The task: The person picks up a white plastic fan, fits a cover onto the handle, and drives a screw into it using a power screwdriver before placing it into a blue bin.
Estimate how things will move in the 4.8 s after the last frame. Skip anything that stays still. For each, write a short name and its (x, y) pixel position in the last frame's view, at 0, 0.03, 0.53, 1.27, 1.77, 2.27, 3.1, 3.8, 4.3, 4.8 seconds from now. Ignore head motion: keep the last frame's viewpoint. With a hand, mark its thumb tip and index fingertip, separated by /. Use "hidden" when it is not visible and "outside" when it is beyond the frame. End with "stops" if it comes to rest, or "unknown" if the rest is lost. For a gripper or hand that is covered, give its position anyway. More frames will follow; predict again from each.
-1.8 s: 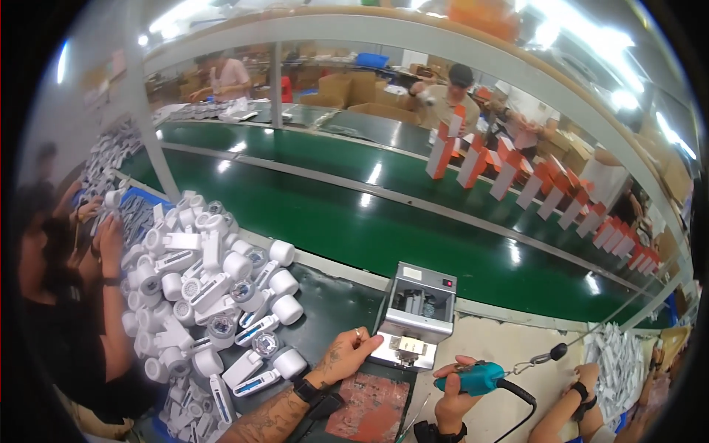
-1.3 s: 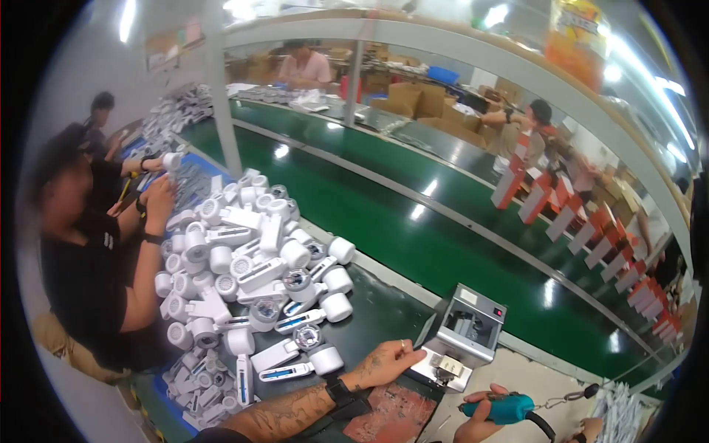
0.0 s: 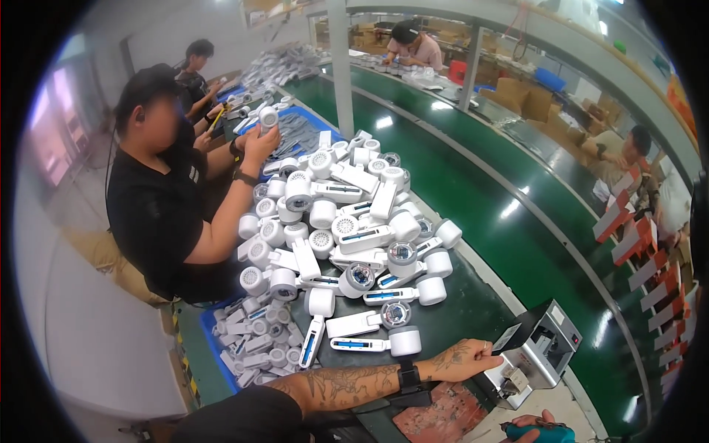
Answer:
right hand: (537, 431)/(548, 411) (537, 431)/(548, 412) (536, 429)/(548, 411) (534, 430)/(548, 412) (541, 431)/(550, 411) (542, 438)/(554, 418) (527, 432)/(539, 413) (526, 429)/(537, 411) (521, 425)/(537, 410) (520, 426)/(536, 410)

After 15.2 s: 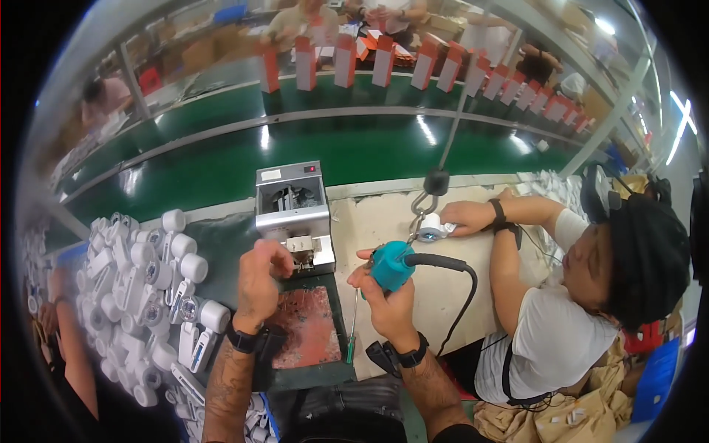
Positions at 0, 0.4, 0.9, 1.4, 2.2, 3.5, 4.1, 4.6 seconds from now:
teal power screwdriver: (390, 266) (394, 280) (364, 240) (375, 262) (383, 266) stops
left hand: (270, 243)/(282, 267) (296, 266)/(320, 272) (246, 273)/(252, 270) (263, 261)/(267, 273) (279, 264)/(271, 278) stops
right hand: (359, 278)/(363, 256) (366, 291)/(369, 269) (335, 249)/(341, 233) (344, 268)/(355, 246) (351, 274)/(360, 250) (351, 273)/(361, 249) (351, 272)/(360, 248) (355, 277)/(363, 251)

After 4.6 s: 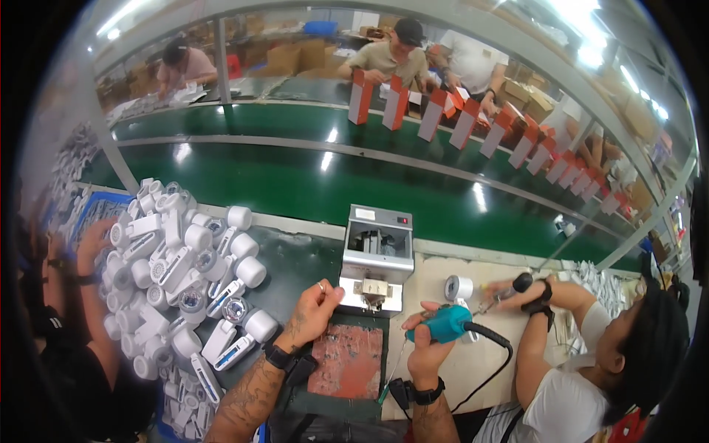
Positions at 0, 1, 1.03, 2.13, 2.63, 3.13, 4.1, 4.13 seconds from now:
teal power screwdriver: (444, 323) (485, 384) (487, 383) (416, 273) (421, 287) (430, 305) (408, 272) (408, 271)
white plastic handheld fan: (468, 291) (470, 303) (473, 310) (374, 339) stops
left hand: (341, 291)/(331, 304) (463, 310)/(448, 295) (462, 315)/(449, 300) (375, 352)/(375, 328) (371, 349)/(370, 329) (373, 353)/(372, 331) stops
right hand: (421, 326)/(427, 303) (462, 387)/(468, 362) (463, 386)/(469, 360) (400, 274)/(391, 263) (401, 286)/(390, 278) (412, 309)/(403, 297) (388, 269)/(384, 267) (388, 270)/(384, 268)

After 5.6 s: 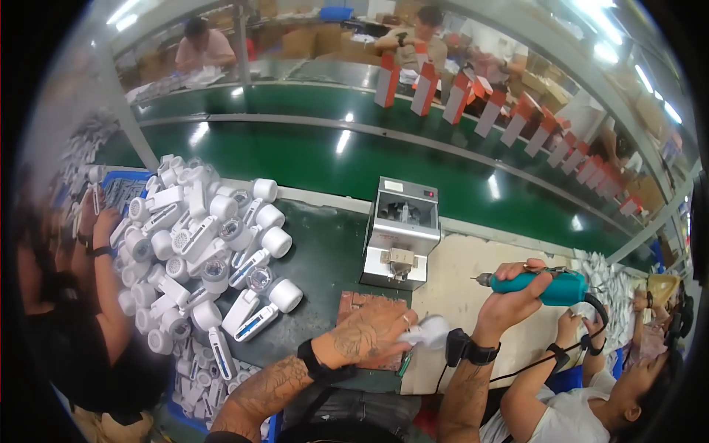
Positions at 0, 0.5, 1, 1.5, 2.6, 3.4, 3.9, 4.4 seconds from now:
teal power screwdriver: (537, 286) (518, 292) (517, 289) (505, 296) (483, 298) (481, 299) stops
white plastic handheld fan: (418, 333) (193, 232) hidden hidden hidden hidden hidden hidden
white plastic handheld fan with exposed blue battery: (216, 340) (216, 340) (216, 340) (226, 325) stops
left hand: (408, 343)/(406, 324) (208, 269)/(196, 247) (187, 305)/(176, 312) (241, 334)/(220, 339) (365, 252)/(358, 262) stops
right hand: (545, 276)/(525, 261) (519, 283)/(510, 271) (513, 285)/(503, 268) (496, 294)/(490, 275) (468, 297)/(469, 282) (460, 298)/(461, 282) (457, 299)/(459, 281) (455, 296)/(457, 281)

